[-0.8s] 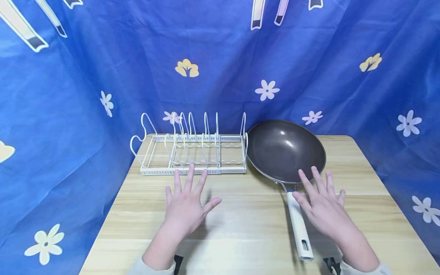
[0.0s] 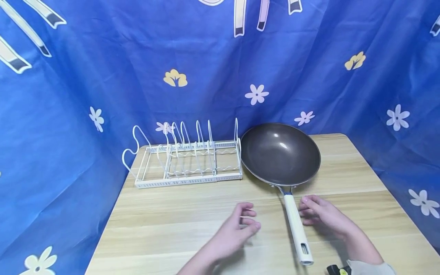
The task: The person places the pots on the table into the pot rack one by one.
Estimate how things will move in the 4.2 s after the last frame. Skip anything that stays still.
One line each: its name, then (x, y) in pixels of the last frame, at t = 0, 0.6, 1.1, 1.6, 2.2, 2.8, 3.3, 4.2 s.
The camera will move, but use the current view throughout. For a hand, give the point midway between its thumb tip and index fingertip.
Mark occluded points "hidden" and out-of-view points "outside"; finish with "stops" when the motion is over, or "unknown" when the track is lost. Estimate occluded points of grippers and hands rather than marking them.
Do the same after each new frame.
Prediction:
frying pan with white handle: (280, 158) (281, 158) (281, 158) (288, 160) (305, 144) (299, 128) (288, 118) (244, 112)
left hand: (246, 216) (298, 236) (297, 239) (290, 240) (284, 245) (272, 255) (254, 260) (230, 242)
right hand: (291, 200) (274, 197) (273, 198) (275, 199) (279, 192) (268, 191) (248, 192) (219, 192)

